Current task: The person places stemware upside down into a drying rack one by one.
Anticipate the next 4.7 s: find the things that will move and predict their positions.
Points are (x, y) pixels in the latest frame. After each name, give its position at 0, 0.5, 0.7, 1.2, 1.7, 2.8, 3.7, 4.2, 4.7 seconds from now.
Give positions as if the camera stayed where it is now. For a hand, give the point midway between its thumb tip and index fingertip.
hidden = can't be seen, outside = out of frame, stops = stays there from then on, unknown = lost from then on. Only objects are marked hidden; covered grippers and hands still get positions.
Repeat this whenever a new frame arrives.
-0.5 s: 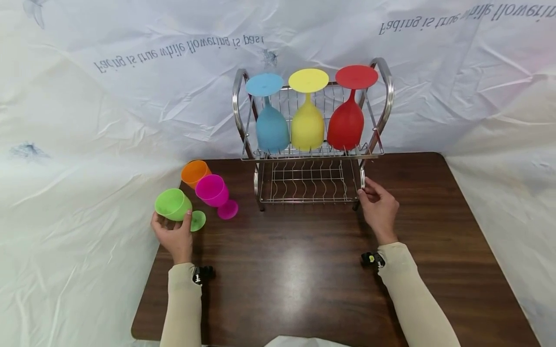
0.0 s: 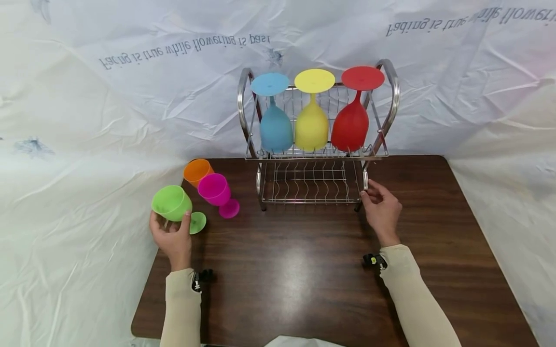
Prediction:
green plastic goblet: (177, 207) (193, 207) (213, 209) (262, 215) (293, 220) (295, 208) (295, 206) (296, 203) (300, 195)
left hand: (171, 209) (188, 210) (209, 212) (261, 218) (300, 224) (292, 212) (282, 202) (285, 198) (295, 192)
right hand: (370, 186) (375, 187) (375, 188) (351, 199) (323, 221) (326, 213) (327, 208) (329, 205) (348, 194)

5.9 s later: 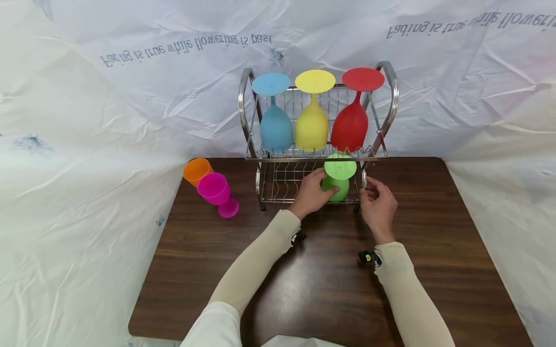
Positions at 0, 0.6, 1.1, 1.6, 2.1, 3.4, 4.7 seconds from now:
magenta plastic goblet: (217, 194) (217, 194) (217, 194) (217, 194) (217, 194) (217, 193) (269, 213)
left hand: (341, 181) (339, 179) (338, 179) (310, 189) (239, 194) (214, 192) (273, 214)
right hand: (368, 183) (369, 183) (369, 183) (369, 183) (369, 183) (369, 183) (341, 202)

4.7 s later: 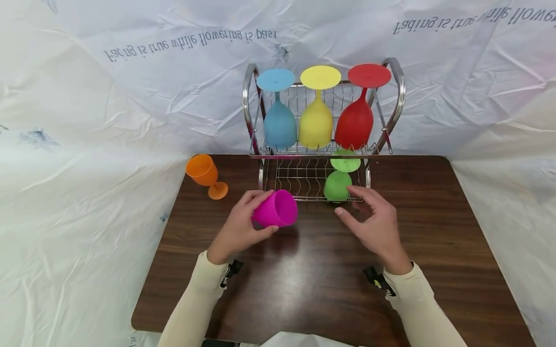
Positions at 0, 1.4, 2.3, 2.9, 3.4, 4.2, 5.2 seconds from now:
magenta plastic goblet: (273, 210) (299, 214) (294, 207) (293, 206) (292, 194) (299, 185) (311, 181)
left hand: (276, 211) (301, 207) (286, 206) (285, 203) (286, 194) (299, 185) (315, 179)
right hand: (345, 200) (320, 217) (323, 211) (323, 210) (335, 202) (370, 187) (373, 183)

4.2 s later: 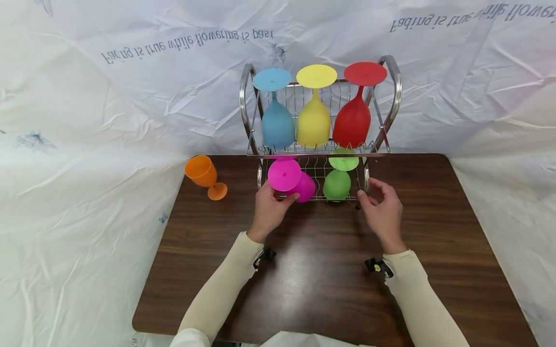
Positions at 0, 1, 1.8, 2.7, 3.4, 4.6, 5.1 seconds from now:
magenta plastic goblet: (297, 184) (310, 181) stops
left hand: (297, 184) (314, 179) (313, 178) (268, 180) (202, 182) (200, 172) (201, 176)

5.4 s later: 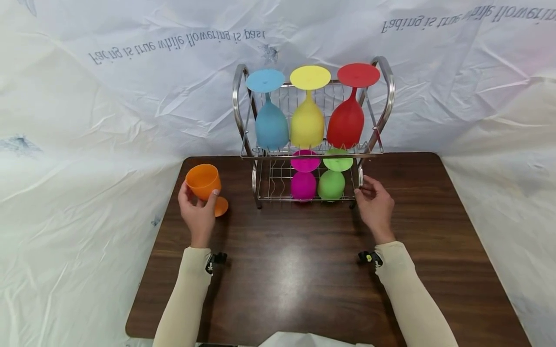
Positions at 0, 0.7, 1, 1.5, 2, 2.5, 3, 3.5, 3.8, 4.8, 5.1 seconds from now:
orange plastic goblet: (206, 186) (253, 202) (274, 208) (296, 215) (300, 215) (295, 208) (292, 211) (294, 208) (281, 198) (271, 183) (271, 183)
left hand: (201, 185) (255, 203) (278, 210) (304, 218) (308, 218) (288, 217) (282, 211) (285, 207) (274, 199) (268, 185) (270, 181)
right hand: (365, 182) (348, 196) (330, 208) (311, 218) (315, 219) (324, 212) (323, 214) (324, 211) (335, 206) (369, 181) (365, 182)

